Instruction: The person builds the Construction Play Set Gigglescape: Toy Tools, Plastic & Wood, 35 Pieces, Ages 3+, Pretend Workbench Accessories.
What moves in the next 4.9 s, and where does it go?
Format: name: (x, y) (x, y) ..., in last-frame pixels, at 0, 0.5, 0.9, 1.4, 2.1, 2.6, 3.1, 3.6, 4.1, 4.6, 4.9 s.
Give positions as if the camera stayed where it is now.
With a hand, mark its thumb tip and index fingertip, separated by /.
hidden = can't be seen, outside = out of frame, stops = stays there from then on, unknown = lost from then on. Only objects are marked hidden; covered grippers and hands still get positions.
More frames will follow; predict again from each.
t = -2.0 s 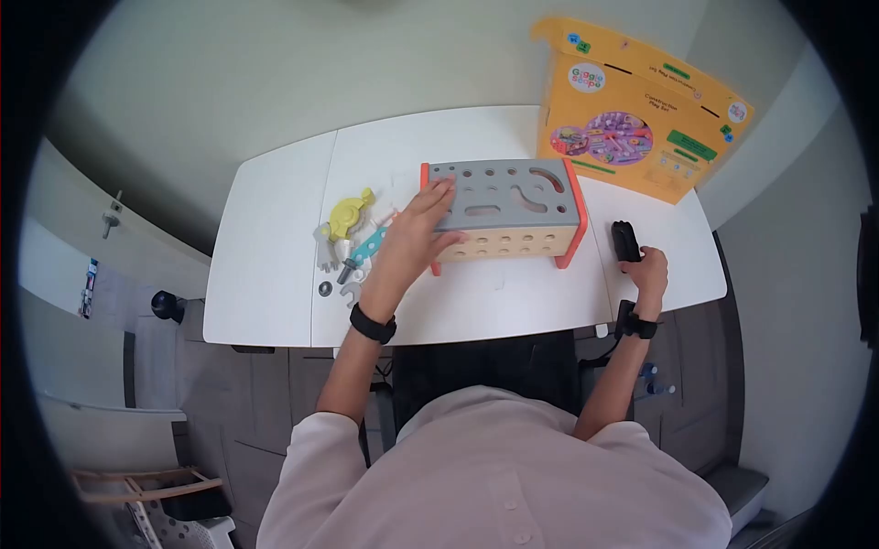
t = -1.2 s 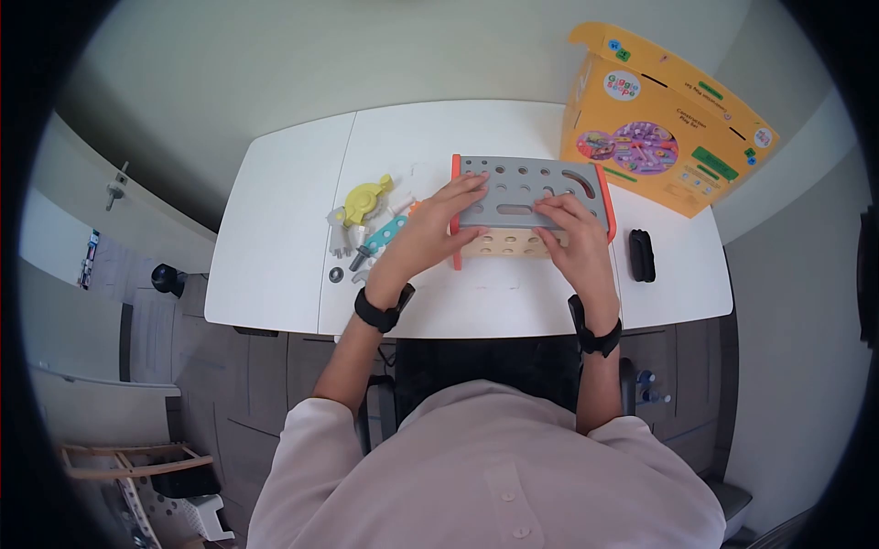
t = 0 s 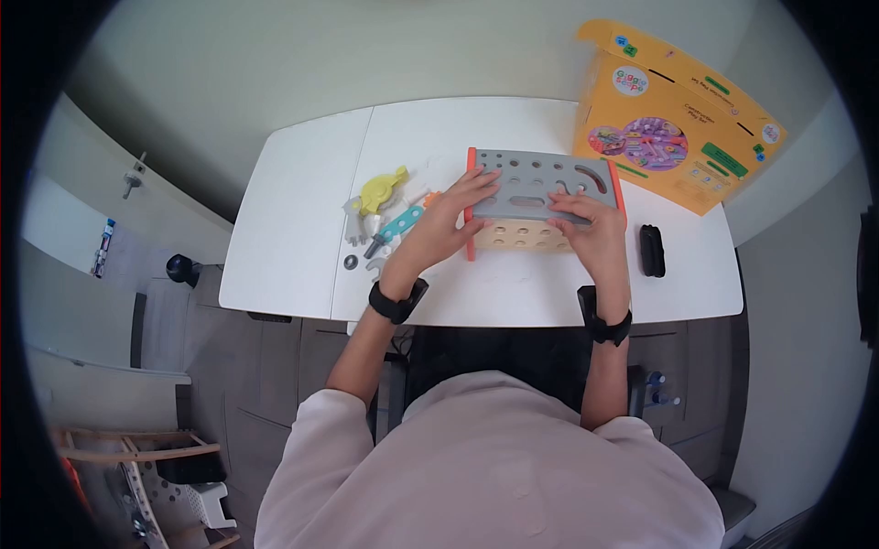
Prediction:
dark gray nut: (350, 262) (350, 262) (350, 262) (350, 262) (350, 262) (350, 262) (350, 262) (350, 261) (397, 227) (490, 239) (523, 244)
short white bolt: (372, 224) hidden hidden hidden (368, 242) (348, 244) hidden hidden hidden hidden hidden
left hand: (487, 220)/(502, 182) (382, 199)/(381, 192) (379, 213)/(380, 212) (384, 223)/(378, 213) (376, 249)/(379, 231) (356, 241)/(354, 232) (352, 230)/(357, 234) (349, 262)/(339, 255) (397, 233)/(378, 229) (480, 248)/(474, 235) (462, 237)/(467, 227)
right hand: (554, 217)/(557, 199) (555, 218)/(557, 202) (555, 217)/(556, 201) (556, 214)/(556, 199) (554, 212)/(553, 198) (555, 216)/(555, 201) (566, 215)/(559, 196) (570, 215)/(560, 196) (563, 211)/(561, 194) (493, 245)/(488, 221) (527, 243)/(516, 222)

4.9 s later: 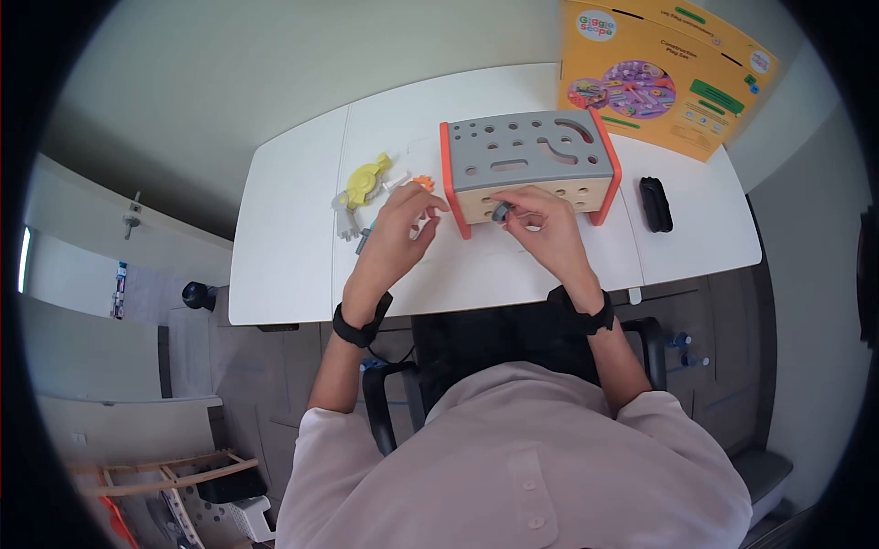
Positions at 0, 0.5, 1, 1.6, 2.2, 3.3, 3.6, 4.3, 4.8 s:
toy workbench with gray top and red sides: (527, 166) (527, 166) (527, 166) (527, 166) (527, 166) (527, 166) (527, 166) (534, 159) (543, 198)
dark gray nut: (501, 213) (528, 213) (525, 225) (461, 256) (346, 262) (353, 263) stops
white nut: (416, 212) (416, 212) (416, 212) (416, 212) (416, 212) hidden hidden (514, 221) (499, 211)
short white bolt: hidden hidden hidden (437, 247) hidden (428, 223) (426, 225) hidden hidden
left hand: (440, 217)/(442, 205) (459, 238)/(443, 224) (467, 236)/(448, 219) (463, 247)/(454, 249) (337, 251)/(335, 262) (456, 224)/(455, 222) (461, 221)/(456, 214) (468, 175)/(458, 166) (464, 189)/(455, 195)
right hand: (510, 212)/(494, 191) (538, 209)/(517, 194) (535, 219)/(510, 208) (471, 249)/(455, 223) (482, 245)/(461, 239) (469, 243)/(451, 211) (500, 238)/(482, 219) (510, 232)/(513, 209) (500, 209)/(498, 198)

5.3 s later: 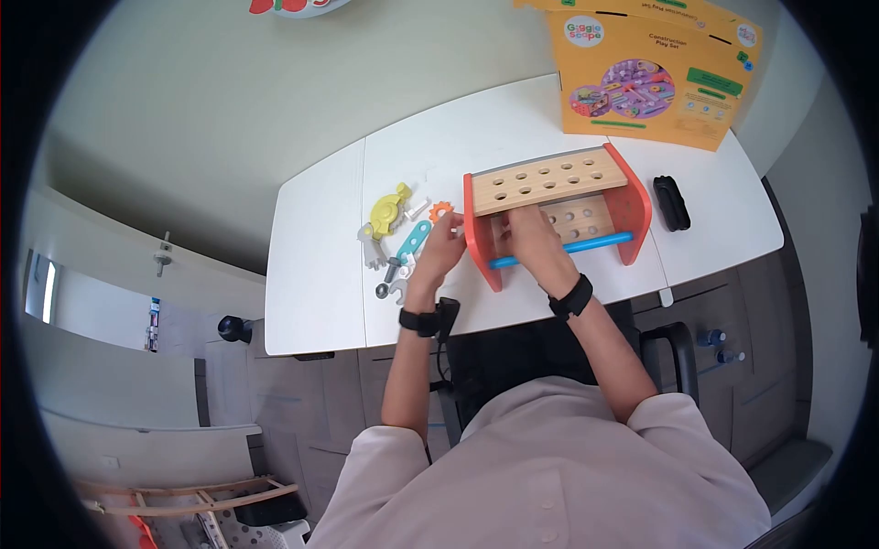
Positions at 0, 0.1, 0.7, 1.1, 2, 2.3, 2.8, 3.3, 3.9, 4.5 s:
toy workbench with gray top and red sides: (555, 209) (555, 210) (556, 208) (556, 209) (555, 208) (554, 207) (555, 211) (554, 213) (540, 191) (534, 191)
left hand: (473, 227)/(470, 216) (475, 225)/(474, 214) (480, 224)/(472, 213) (481, 227)/(477, 217) (474, 230)/(474, 222) (464, 219)/(463, 212) (466, 213)/(462, 212) (476, 199)/(477, 214) (480, 225)/(434, 187) (493, 242)/(469, 199)
right hand: (504, 221)/(503, 211) (502, 220)/(497, 203) (506, 225)/(504, 205) (505, 224)/(498, 207) (504, 231)/(500, 221) (504, 227)/(501, 218) (506, 225)/(493, 212) (632, 162)/(637, 188) (630, 178)/(625, 155) (619, 220)/(617, 193)

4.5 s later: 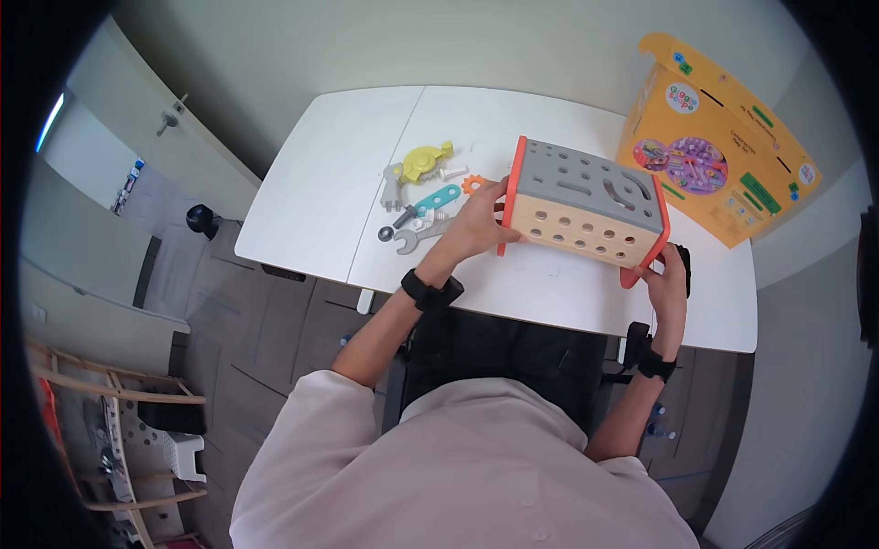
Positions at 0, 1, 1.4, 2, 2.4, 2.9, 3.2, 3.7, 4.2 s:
orange gear: (474, 184) (474, 184) (474, 184) (484, 185) (465, 163) (548, 246) (562, 242) (562, 234) (565, 231)
long white bolt: (453, 173) hidden hidden hidden (456, 169) (533, 252) (553, 251) (557, 249) (562, 244)
left hand: (526, 233)/(519, 185) (452, 172)/(459, 161) (473, 178)/(477, 170) (485, 191)/(480, 177) (471, 171)/(463, 151) (547, 263)/(560, 221) (565, 262)/(569, 222) (567, 263)/(563, 218) (571, 251)/(559, 194)
right hand: (638, 266)/(646, 242) (663, 255)/(666, 231) (651, 244)/(649, 225) (644, 242)/(640, 226) (636, 246)/(630, 232) (624, 253)/(622, 227) (609, 266)/(617, 220) stops

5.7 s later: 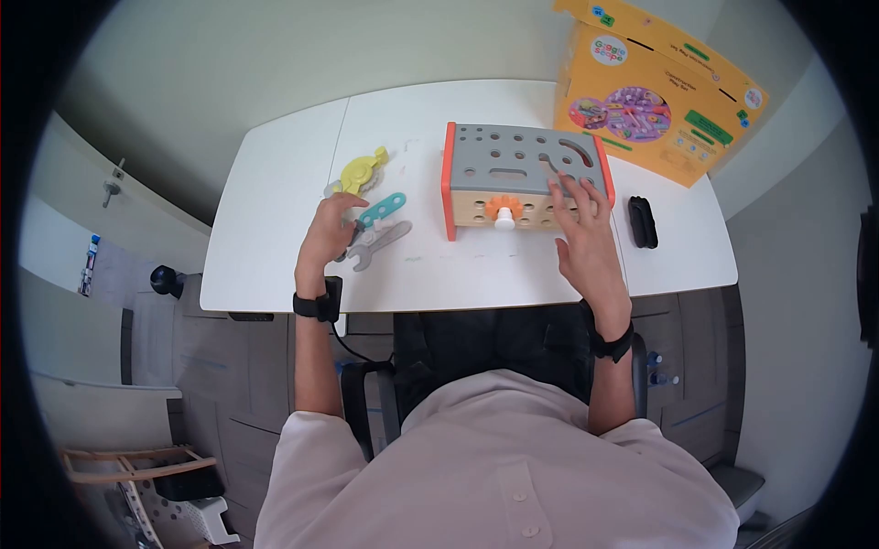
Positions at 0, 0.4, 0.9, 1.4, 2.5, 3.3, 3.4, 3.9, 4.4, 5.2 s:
dark gray nut: (340, 253) (340, 253) (340, 253) (340, 253) (339, 252) (416, 231) (441, 241) (484, 243) (515, 233) (534, 235)
left hand: (352, 220)/(363, 198) (327, 211)/(339, 194) (329, 217)/(338, 203) (329, 224)/(330, 209) (340, 252)/(334, 240) (414, 239)/(420, 217) (437, 252)/(444, 226) (347, 218)/(354, 202) (349, 228)/(355, 216) (368, 240)/(374, 204)
right hand: (569, 238)/(553, 182) (569, 234)/(549, 181) (560, 234)/(547, 177) (561, 232)/(550, 178) (560, 231)/(551, 178) (505, 239)/(501, 200) (474, 254)/(472, 217) (489, 243)/(478, 226) (520, 235)/(507, 213) (520, 237)/(517, 219)

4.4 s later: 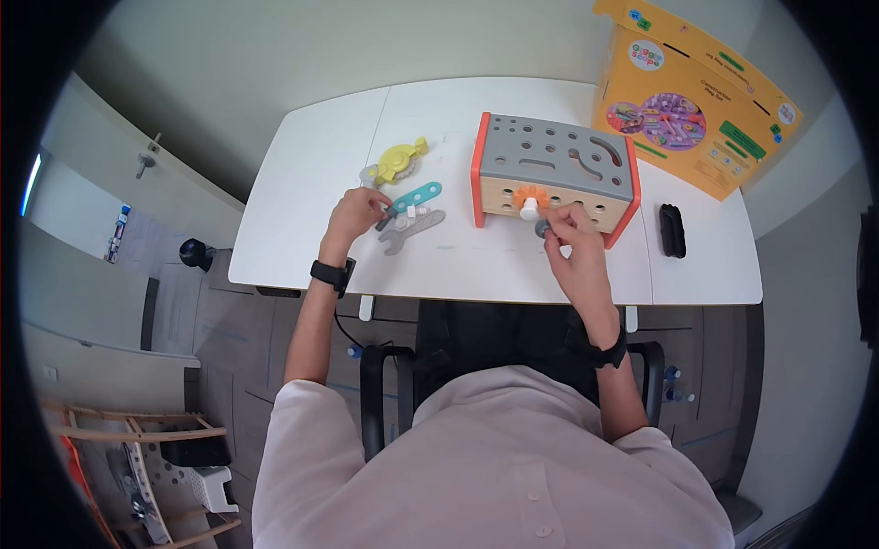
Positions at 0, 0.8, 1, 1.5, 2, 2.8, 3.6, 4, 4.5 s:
dark gray nut: (544, 228) (561, 231) (561, 231) (552, 229) (553, 231) (553, 236) (563, 232) stops
left hand: (382, 213)/(389, 202) (400, 226)/(408, 191) (401, 227)/(407, 196) (401, 223)/(412, 200) (401, 223)/(410, 201) (400, 221)/(410, 201) (394, 216)/(408, 204) (401, 222)/(407, 205) (381, 208)/(380, 192)
right hand: (549, 231)/(538, 209) (549, 232)/(547, 214) (546, 232)/(546, 214) (538, 232)/(539, 212) (539, 236)/(540, 216) (541, 242)/(542, 222) (551, 238)/(554, 217) (557, 238)/(557, 215) (559, 240)/(561, 213)

